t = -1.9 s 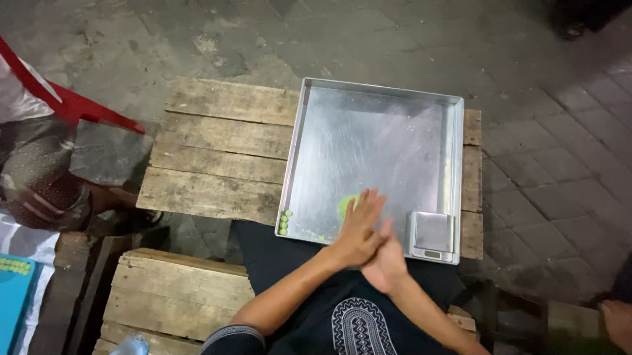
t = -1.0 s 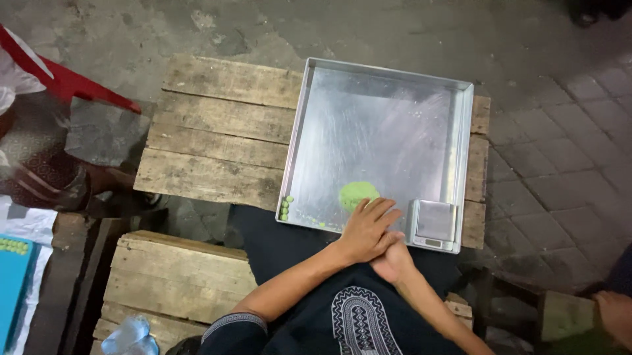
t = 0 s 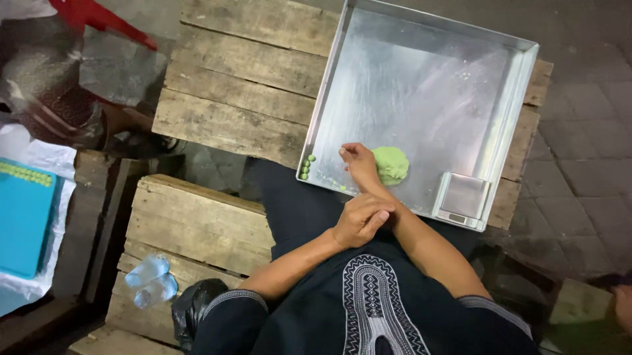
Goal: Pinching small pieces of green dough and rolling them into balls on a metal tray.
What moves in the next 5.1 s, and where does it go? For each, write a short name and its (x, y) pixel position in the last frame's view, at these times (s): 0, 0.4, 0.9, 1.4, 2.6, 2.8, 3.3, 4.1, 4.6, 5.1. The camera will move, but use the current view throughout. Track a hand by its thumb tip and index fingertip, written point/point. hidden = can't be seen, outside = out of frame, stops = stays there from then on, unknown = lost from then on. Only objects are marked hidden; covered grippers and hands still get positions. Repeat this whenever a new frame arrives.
small green dough ball: (343, 151) (313, 152) stops
small green dough ball: hidden hidden hidden hidden hidden hidden (416, 192) (388, 169) (393, 187) (395, 179)
left hand: (387, 212)/(395, 210) (371, 207)/(380, 204) (372, 204)/(381, 202) (372, 204)/(381, 203) (383, 174)/(391, 159) (384, 172)/(392, 160) (385, 180)/(391, 157) (386, 173)/(386, 160) (390, 170)/(388, 156) (398, 178)/(399, 174)
right hand: (341, 150)/(343, 147) (317, 156)/(317, 148) (321, 151)/(321, 139) (313, 159)/(313, 150) (389, 178)/(396, 173) (390, 177)/(396, 176) (421, 191)/(419, 190) (391, 173)/(397, 173) (394, 182)/(393, 187) (399, 180)/(398, 177)

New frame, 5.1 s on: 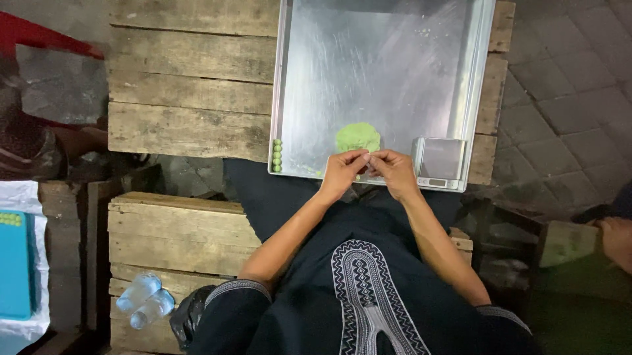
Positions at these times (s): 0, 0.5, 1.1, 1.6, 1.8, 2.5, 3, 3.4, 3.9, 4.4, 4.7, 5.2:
small green dough ball: (368, 156) (374, 161) (440, 153) (439, 149) (420, 152) (360, 162) (354, 157) (359, 163) stops
left hand: (369, 156)/(370, 152) (367, 162)/(368, 147) (353, 152)/(353, 143) (352, 154)/(353, 146) (356, 156)/(358, 149) (357, 162)/(360, 148) (350, 153)/(356, 158) (358, 163)/(357, 160) (359, 162)/(361, 162) (355, 162)/(357, 161) (355, 162)/(358, 165) (355, 167)/(352, 163)
right hand: (371, 158)/(370, 154) (371, 162)/(375, 156) (450, 164)/(452, 152) (437, 150)/(440, 145) (424, 154)/(426, 148) (362, 169)/(362, 162) (351, 165)/(354, 162) (360, 167)/(361, 151) (363, 171)/(358, 165) (357, 170)/(356, 167) (359, 175)/(355, 168) (358, 169)/(360, 170)

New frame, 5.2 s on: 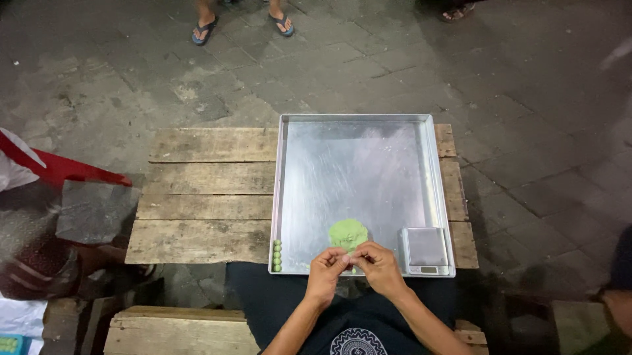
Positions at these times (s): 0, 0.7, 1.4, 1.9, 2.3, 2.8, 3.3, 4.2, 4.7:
left hand: (348, 258)/(345, 254) (350, 256)/(355, 249) (350, 256)/(361, 254) (350, 255)/(358, 259) (350, 253)/(360, 265) (349, 253)/(361, 262) (349, 252)/(360, 265) (354, 253)/(367, 256) (371, 258)/(376, 245)
right hand: (350, 258)/(351, 259) (354, 254)/(350, 250) (352, 260)/(348, 252) (355, 257)/(353, 251) (352, 259)/(353, 259) (350, 264)/(351, 251) (355, 262)/(353, 256) (357, 258)/(357, 255) (372, 218)/(361, 210)

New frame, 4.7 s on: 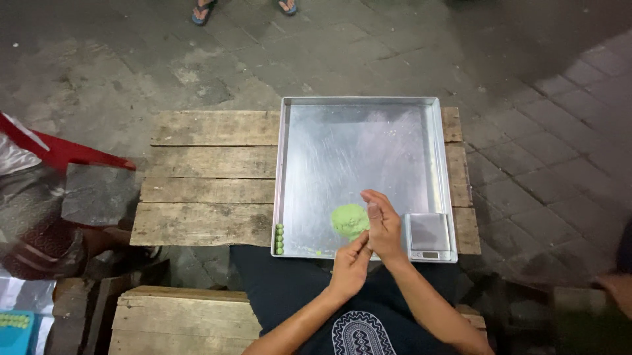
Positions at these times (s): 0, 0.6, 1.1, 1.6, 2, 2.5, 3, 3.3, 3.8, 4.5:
left hand: (372, 244)/(378, 231) (341, 241)/(345, 210) (387, 278)/(380, 214) (373, 225)/(364, 193) (376, 252)/(368, 206) (362, 247)/(352, 205) (377, 274)/(369, 221) (371, 239)/(356, 204) (384, 275)/(381, 219) (368, 253)/(364, 205)
right hand: (374, 204)/(363, 196) (374, 205)/(372, 185) (389, 204)/(366, 203) (373, 226)/(348, 211) (374, 229)/(344, 211) (381, 229)/(354, 207) (387, 216)/(367, 194) (387, 228)/(357, 206) (389, 209)/(370, 187) (382, 232)/(359, 212)

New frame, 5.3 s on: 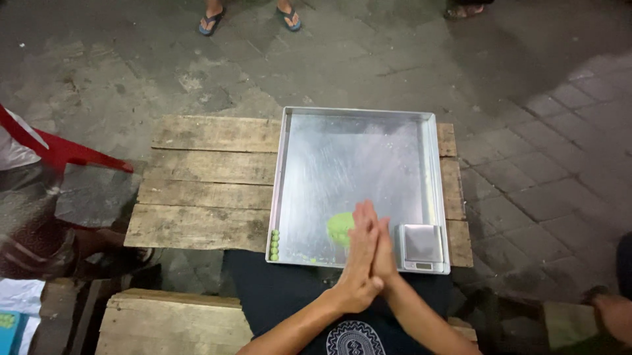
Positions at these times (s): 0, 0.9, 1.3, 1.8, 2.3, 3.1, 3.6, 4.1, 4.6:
small green dough ball: hidden hidden hidden hidden hidden (342, 243) (290, 219) (278, 227) (278, 227)
left hand: (378, 283)/(373, 225) (364, 246)/(367, 209) (345, 234)/(361, 243) (339, 233)/(359, 241) (352, 256)/(347, 241) (341, 252)/(338, 245) (344, 281)/(344, 273) (334, 279)/(333, 272) (345, 251)/(339, 230)
right hand: (386, 220)/(368, 201) (368, 232)/(355, 215) (345, 251)/(355, 215) (345, 264)/(345, 254) (353, 260)/(347, 252) (344, 247)/(339, 238) (289, 220)/(293, 214) (286, 227)/(282, 221) (360, 243)/(365, 236)

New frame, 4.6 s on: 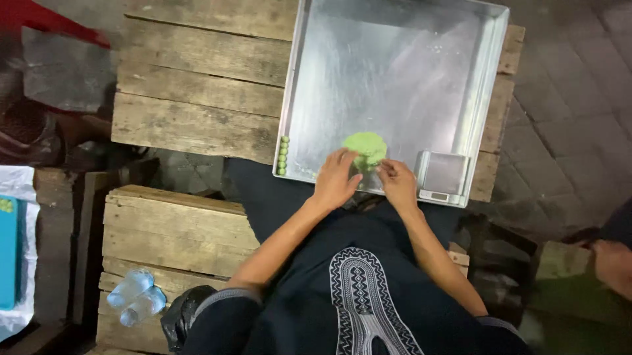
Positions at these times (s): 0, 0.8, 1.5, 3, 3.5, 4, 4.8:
small green dough piece: hidden hidden (385, 172) (441, 175) (434, 171) (373, 176) (357, 158)
left hand: (361, 177)/(358, 153) (363, 161)/(367, 144) (361, 171)/(366, 142) (365, 170)/(367, 140) (382, 173)/(378, 151) (375, 178)/(374, 169) (354, 154)/(356, 154)
right hand: (377, 168)/(383, 161) (373, 168)/(378, 165) (379, 174)/(387, 170) (446, 179)/(452, 173) (430, 174)/(432, 171) (376, 184)/(378, 174) (366, 158)/(366, 149)

